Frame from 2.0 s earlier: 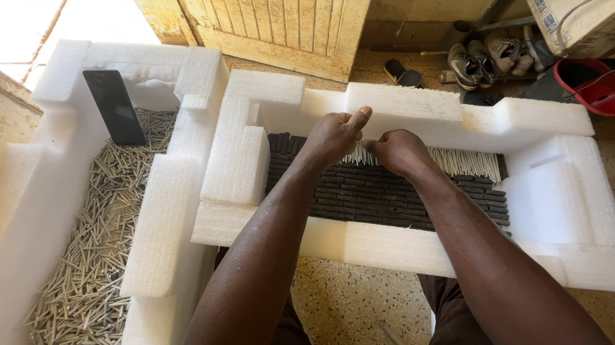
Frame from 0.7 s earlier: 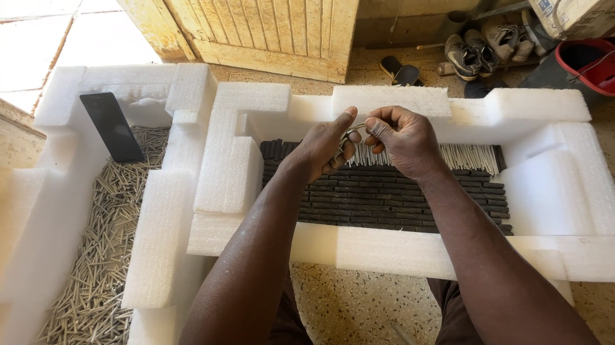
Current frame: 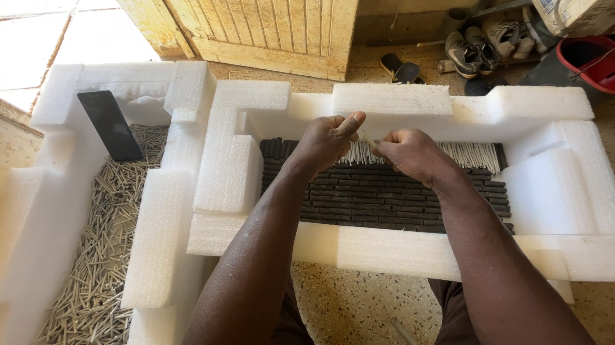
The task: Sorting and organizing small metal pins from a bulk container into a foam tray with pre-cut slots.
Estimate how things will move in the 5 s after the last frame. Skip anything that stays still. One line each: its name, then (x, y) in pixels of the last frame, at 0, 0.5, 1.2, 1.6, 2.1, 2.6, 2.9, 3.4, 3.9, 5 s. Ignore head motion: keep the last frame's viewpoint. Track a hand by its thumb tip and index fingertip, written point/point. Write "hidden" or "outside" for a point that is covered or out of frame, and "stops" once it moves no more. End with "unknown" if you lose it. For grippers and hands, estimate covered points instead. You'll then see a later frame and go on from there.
left hand: (360, 112)/(354, 139) (361, 119)/(356, 141) (359, 121)/(355, 142) (356, 121)/(354, 141) (357, 123)/(355, 142) (357, 121)/(355, 142) (358, 121)/(355, 142) (358, 121)/(354, 142) (357, 121)/(355, 142) (342, 93)/(366, 142)
right hand: (379, 151)/(381, 158) (374, 160)/(380, 164) (370, 160)/(377, 168) (375, 157)/(381, 168) (370, 162)/(375, 169) (372, 160)/(374, 157) (373, 160)/(375, 155) (374, 169)/(381, 160) (372, 164)/(377, 154) (363, 138)/(364, 131)

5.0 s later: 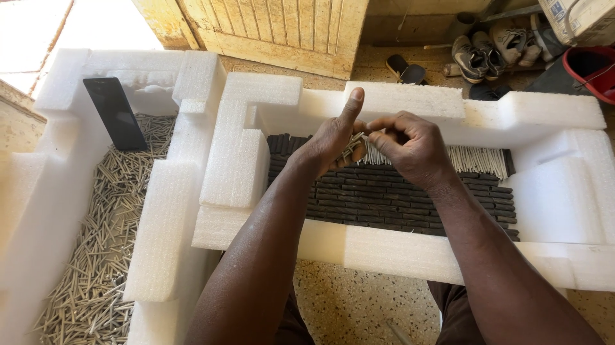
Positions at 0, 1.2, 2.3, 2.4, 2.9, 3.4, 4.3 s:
thin gray metal pin: hidden (365, 140) (382, 139) (380, 141) (384, 159) hidden hidden
left hand: (354, 89)/(373, 140) (374, 120)/(365, 162) (360, 127)/(369, 136) (360, 127)/(369, 135) (361, 127)/(368, 136) (363, 125)/(368, 139) (369, 104)/(382, 143)
right hand: (372, 136)/(373, 129) (373, 142)/(376, 140) (393, 142)/(396, 146) (388, 145)/(394, 148) (380, 164)/(389, 157) (388, 157)/(384, 152) (371, 142)/(369, 142)

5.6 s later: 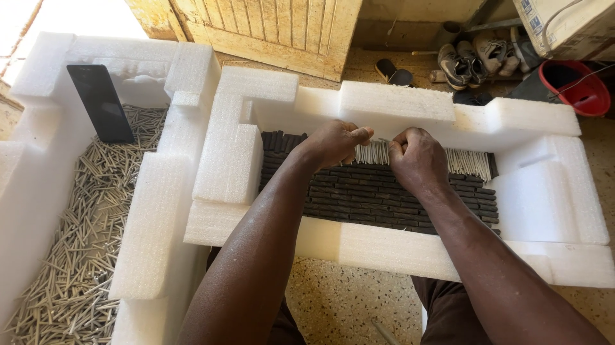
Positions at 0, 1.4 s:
right hand: (394, 146)/(397, 146) (380, 166)/(384, 162)

